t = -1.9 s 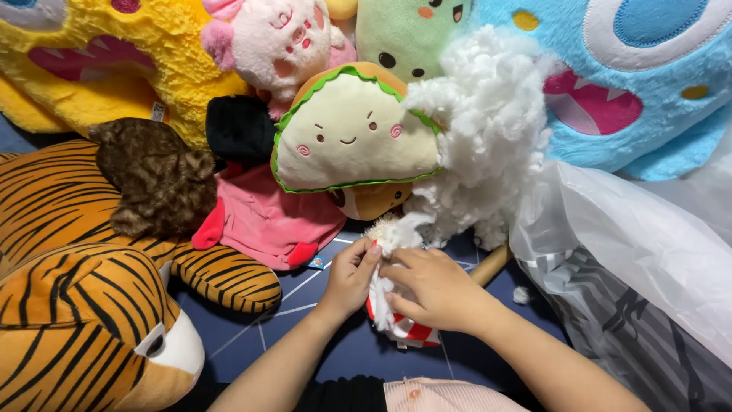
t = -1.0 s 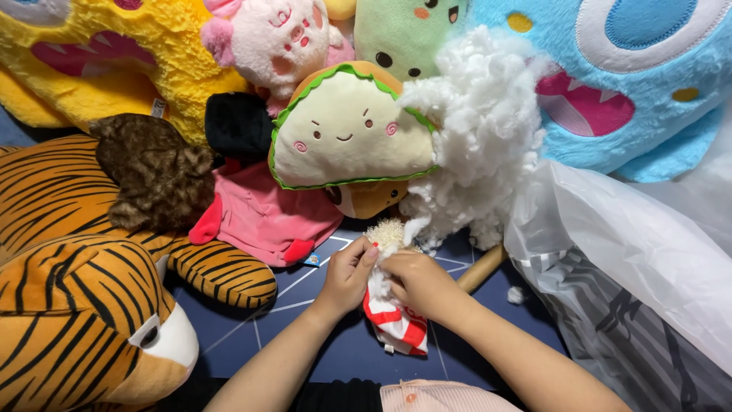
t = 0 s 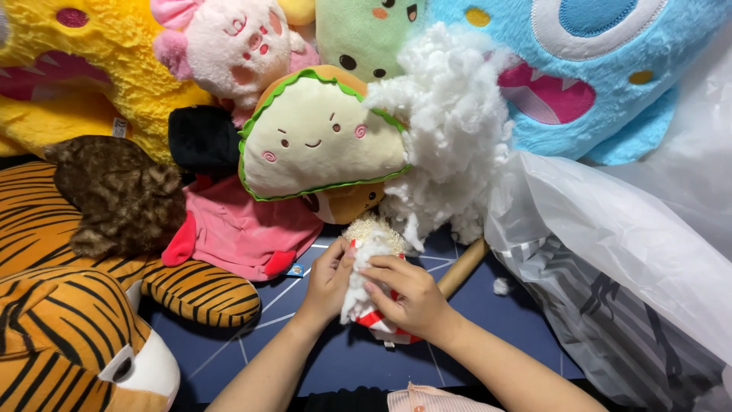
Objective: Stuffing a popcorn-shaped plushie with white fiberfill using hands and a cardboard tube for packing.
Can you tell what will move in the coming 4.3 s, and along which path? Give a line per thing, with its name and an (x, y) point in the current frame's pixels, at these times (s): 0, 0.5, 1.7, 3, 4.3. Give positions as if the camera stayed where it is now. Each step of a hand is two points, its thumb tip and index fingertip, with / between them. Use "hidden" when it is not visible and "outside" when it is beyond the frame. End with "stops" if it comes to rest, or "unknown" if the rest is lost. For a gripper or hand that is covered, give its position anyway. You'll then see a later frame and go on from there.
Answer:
red and white striped popcorn plushie: (381, 280) (369, 274) (362, 283) (375, 263) (374, 288)
left hand: (352, 251)/(349, 268) (349, 254)/(350, 272) (357, 259)/(351, 277) (374, 276)/(375, 260) (373, 316)/(357, 321)
right hand: (366, 284)/(360, 271) (370, 286)/(362, 283) (362, 317)/(373, 261) (360, 330)/(363, 298) (429, 294)/(426, 285)

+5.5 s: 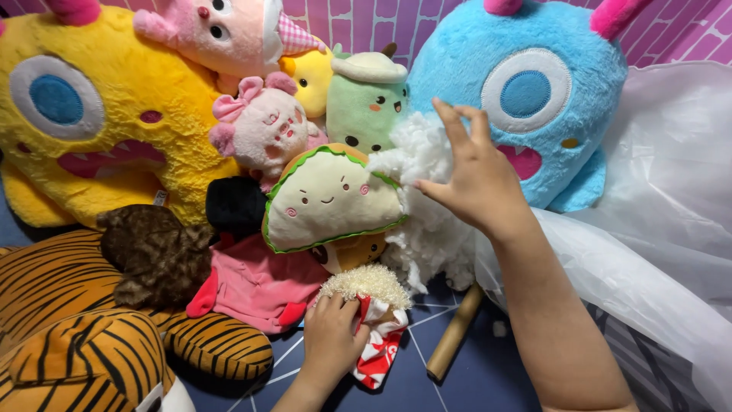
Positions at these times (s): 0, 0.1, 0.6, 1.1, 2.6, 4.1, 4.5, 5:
brown cardboard tube: (455, 332) (455, 332) (455, 332) (455, 332) (455, 332) (455, 332) (455, 332) (489, 353)
clump of white fiberfill: hidden (435, 145) (437, 134) (482, 122) (362, 323) (371, 319) hidden hidden
left hand: (364, 326)/(354, 315) (363, 324)/(354, 315) (365, 324)/(356, 314) (368, 323)/(359, 306) (354, 302)/(348, 322) (359, 309)/(350, 325) (375, 321)/(364, 321) (396, 357)/(372, 324)
right hand: (412, 186)/(435, 102) (414, 186)/(419, 135) (430, 145)/(425, 130) (460, 135)/(482, 95) (373, 330)/(361, 322) (375, 356)/(373, 332) (421, 337)/(419, 326) (487, 387)/(475, 365)

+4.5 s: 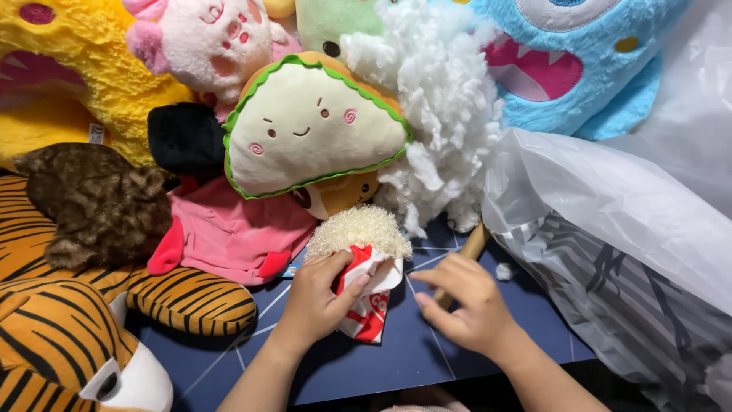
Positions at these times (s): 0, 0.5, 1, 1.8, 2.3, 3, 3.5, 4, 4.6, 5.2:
red and white striped popcorn plushie: (361, 269) (362, 265) (359, 262) (356, 262) (365, 265) (362, 251) (361, 264) (357, 263) (353, 266) (354, 274)
brown cardboard tube: (467, 254) (490, 303) (487, 319) (470, 312) (451, 309) (452, 294) (426, 304) (472, 306) (437, 306) (430, 317)
left hand: (365, 275)/(353, 274) (388, 311)/(362, 276) (351, 317)/(350, 294) (373, 307)/(348, 292) (399, 323)/(391, 316) (353, 304)/(341, 275) (370, 324)/(377, 312) (386, 317)/(336, 279) (393, 322)/(373, 318) (402, 337)/(389, 343)
right hand: (417, 294)/(415, 281) (486, 336)/(474, 312) (528, 361)/(521, 330) (496, 335)/(490, 307) (451, 317)/(445, 284) (473, 314)/(465, 288) (435, 318)/(428, 287) (498, 323)/(487, 296) (441, 316)/(433, 287) (420, 317)/(411, 290)

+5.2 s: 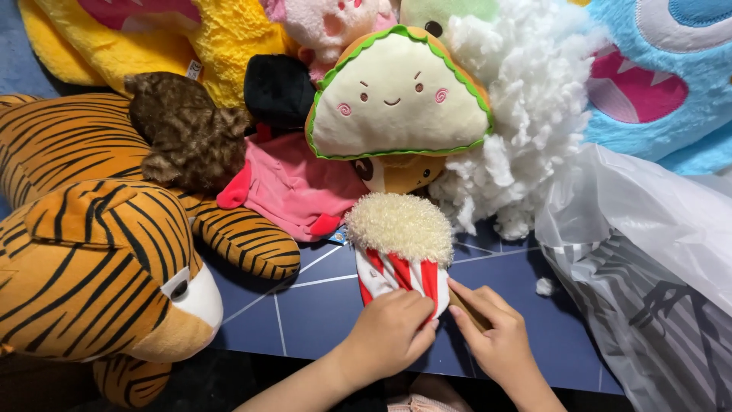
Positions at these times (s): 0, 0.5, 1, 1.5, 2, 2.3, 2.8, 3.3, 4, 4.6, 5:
red and white striped popcorn plushie: (400, 252) (405, 256) (398, 257) (400, 256) (388, 256) stops
brown cardboard tube: (467, 309) (500, 322) (473, 297) (483, 290) (544, 292) (520, 270) (570, 280) stops
clump of white fiberfill: hidden hidden hidden hidden hidden hidden hidden (488, 27) outside outside outside
left hand: (436, 321)/(421, 324) (417, 301)/(392, 288) (417, 308)/(403, 310) (425, 296)/(409, 239) (411, 292)/(386, 243) (391, 288)/(387, 247) (383, 284)/(374, 243) (382, 283)/(370, 242) (385, 282)/(376, 251) stops
right hand: (454, 309)/(450, 281) (509, 347)/(505, 315) (461, 302)/(458, 274) (479, 310)/(480, 282) (572, 342)/(560, 306) (524, 317)/(518, 282) (557, 120)/(583, 81) (506, 41)/(507, 32) (531, 13)/outside outside outside

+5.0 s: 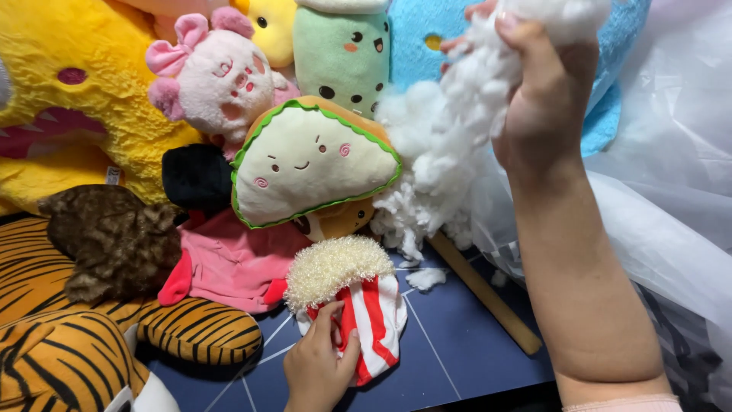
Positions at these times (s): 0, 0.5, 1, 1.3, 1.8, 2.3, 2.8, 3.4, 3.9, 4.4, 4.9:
red and white striped popcorn plushie: (349, 302) (345, 296) (343, 292) (344, 297) (344, 299) (344, 299) (343, 299) (337, 299) (331, 294) stops
clump of white fiberfill: (515, 40) (413, 313) (414, 314) (404, 330) (417, 321) (420, 309) (424, 312) (402, 309) (384, 306) (383, 297) (382, 295)
left hand: (353, 334)/(339, 307) (362, 334)/(347, 308) (376, 321)/(368, 320) (356, 321)/(356, 325) (350, 322)/(349, 327) (351, 324)/(350, 330) (351, 321)/(350, 327) (382, 352)/(378, 351) (347, 328)/(348, 327) (355, 329)/(355, 327) (362, 328)/(358, 324)
right hand: (500, 25)/(489, 17) (426, 319)/(402, 292) (422, 341)/(431, 280) (410, 337)/(407, 323) (402, 359)/(408, 301) (417, 332)/(416, 277) (428, 330)/(432, 306) (366, 305)/(370, 303) (386, 310)/(391, 301) (393, 292)/(391, 283) (379, 303)/(377, 290)

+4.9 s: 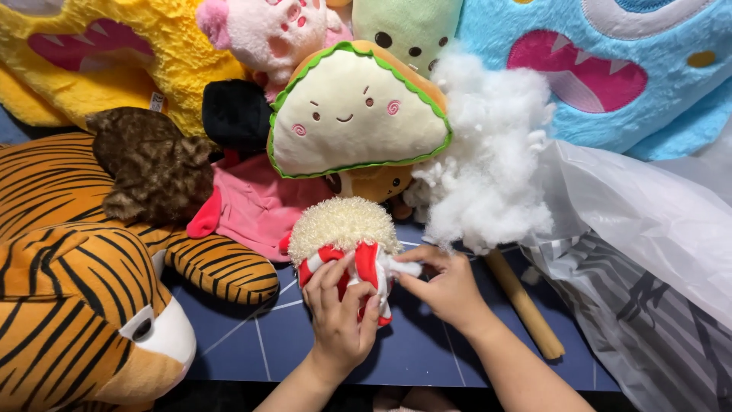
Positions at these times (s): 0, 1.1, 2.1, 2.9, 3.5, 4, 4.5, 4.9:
red and white striped popcorn plushie: (345, 256) (368, 255) (372, 254) (365, 250) (375, 252) (372, 250) stops
clump of white fiberfill: hidden hidden (477, 185) (657, 223) (425, 290) (389, 291) (375, 270) hidden
left hand: (375, 296)/(371, 292) (387, 315)/(369, 270) (399, 312)/(395, 281) (386, 293)/(373, 266) (372, 273)/(378, 235) (362, 270)/(378, 262) (361, 254)/(347, 262) (374, 263)/(370, 272)
right hand: (395, 275)/(396, 262) (371, 296)/(371, 282) (466, 204)/(490, 116) (648, 265)/(702, 180) (424, 314)/(458, 290) (376, 280)/(380, 278) (384, 260)/(385, 263) (374, 277)/(373, 270)

